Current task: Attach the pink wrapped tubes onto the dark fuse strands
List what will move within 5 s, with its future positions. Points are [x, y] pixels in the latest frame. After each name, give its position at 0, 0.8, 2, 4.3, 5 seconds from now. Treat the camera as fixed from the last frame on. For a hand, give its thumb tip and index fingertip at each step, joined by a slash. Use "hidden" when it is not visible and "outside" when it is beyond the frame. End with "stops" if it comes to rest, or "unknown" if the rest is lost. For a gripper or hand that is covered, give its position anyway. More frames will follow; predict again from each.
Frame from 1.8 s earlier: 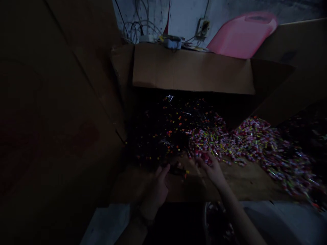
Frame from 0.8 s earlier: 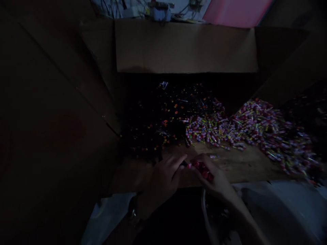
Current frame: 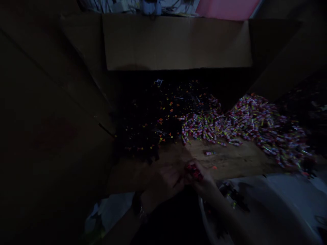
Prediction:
handful of pink wrapped tubes: [194, 173] [209, 174] hidden [193, 167] [195, 165]
bunch of dark fuse strands: [179, 179] [178, 169] [182, 178] [167, 165] [169, 166]
left hand: [185, 177]/[187, 173] [183, 168]/[187, 161] [188, 179]/[190, 169] [166, 162]/[165, 154] [170, 153]/[169, 152]
right hand: [187, 171]/[189, 170] [196, 171]/[199, 168] unknown

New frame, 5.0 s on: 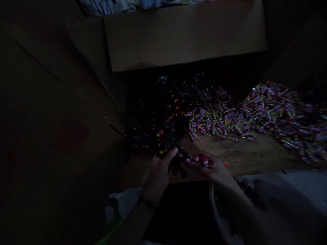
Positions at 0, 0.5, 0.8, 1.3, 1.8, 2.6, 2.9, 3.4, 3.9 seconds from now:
handful of pink wrapped tubes: [204, 161] [207, 158] [207, 159] [214, 158] [207, 169] [201, 173] [199, 174] [207, 167] [213, 161]
bunch of dark fuse strands: [177, 163] [178, 164] [177, 159] [181, 158] [182, 160] [181, 159] [181, 159] [181, 159] [184, 158]
left hand: [177, 150]/[176, 149] [178, 151]/[178, 153] [178, 157]/[174, 155] [168, 151]/[174, 155] [180, 158]/[180, 153] [180, 156]/[181, 155] [180, 157]/[180, 156] [179, 155]/[179, 155] [162, 147]/[163, 149]
right hand: [190, 163]/[191, 160] [193, 161]/[194, 158] [194, 164]/[197, 162] [210, 159]/[209, 157] [195, 174]/[195, 170] [199, 171]/[192, 165] [198, 172]/[190, 166] [194, 167]/[189, 162] [207, 162]/[205, 157]

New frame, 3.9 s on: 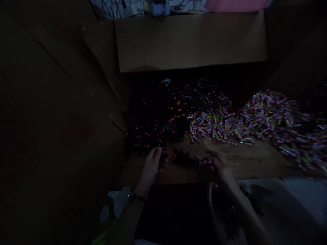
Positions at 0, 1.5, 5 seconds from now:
handful of pink wrapped tubes: [213, 164] [209, 156] hidden
bunch of dark fuse strands: [184, 159] [190, 162] [240, 193]
left hand: [164, 147]/[164, 149] [193, 174]/[193, 155] [170, 132]/[170, 125]
right hand: [206, 164]/[205, 159] [206, 157]/[204, 154] unknown

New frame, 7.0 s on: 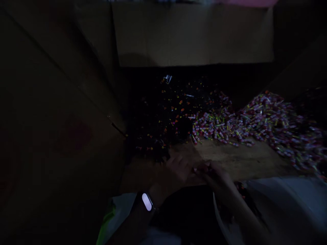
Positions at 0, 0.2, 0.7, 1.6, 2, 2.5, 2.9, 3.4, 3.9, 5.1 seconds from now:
handful of pink wrapped tubes: [207, 171] [206, 164] [209, 155] [206, 151] [209, 155] [213, 153] [205, 151] [203, 153] [217, 150] [224, 155]
bunch of dark fuse strands: hidden hidden [192, 146] [196, 149] [196, 155] [187, 154] [187, 154] [187, 154] [193, 147] [205, 154]
left hand: [198, 176]/[193, 165] [199, 171]/[198, 162] [184, 137]/[189, 133] [193, 147]/[198, 142] [194, 150]/[197, 143] [182, 117]/[180, 111] [159, 114]/[154, 110] [175, 124]/[159, 110] [196, 146]/[193, 138] [200, 157]/[204, 151]
right hand: [199, 173]/[203, 175] [200, 165]/[204, 167] [204, 155]/[202, 152] [203, 150]/[198, 148] [205, 155]/[204, 149] [212, 146]/[209, 145] [200, 150]/[196, 145] [198, 153]/[196, 145] [211, 148]/[210, 144] [225, 155]/[216, 151]

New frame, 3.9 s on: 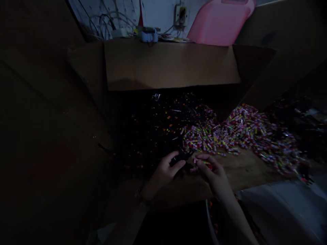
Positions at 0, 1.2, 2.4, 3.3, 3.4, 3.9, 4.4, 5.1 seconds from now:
handful of pink wrapped tubes: [203, 164] [210, 168] hidden hidden hidden hidden hidden hidden
bunch of dark fuse strands: [181, 162] [192, 169] [190, 171] [192, 172] [191, 172] [193, 183] hidden hidden
left hand: [183, 161]/[181, 153] [188, 172]/[192, 166] [190, 176]/[194, 170] [192, 184]/[194, 179] [191, 187]/[194, 182] [193, 194]/[194, 170] unknown
right hand: [198, 162]/[197, 158] [210, 168]/[203, 165] [213, 170]/[208, 160] [205, 181]/[201, 179] [203, 182]/[199, 182] [226, 178]/[222, 173] [213, 163]/[209, 160] [185, 155]/[181, 155]

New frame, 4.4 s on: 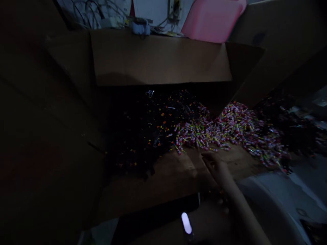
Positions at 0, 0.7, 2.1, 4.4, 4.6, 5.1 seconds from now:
handful of pink wrapped tubes: hidden hidden [201, 144] [179, 142] [184, 143] [185, 162]
right hand: [205, 159]/[201, 155] [179, 152]/[175, 152] [195, 142]/[194, 140] [175, 142]/[177, 142] [180, 142]/[181, 139] [183, 165]/[182, 161]

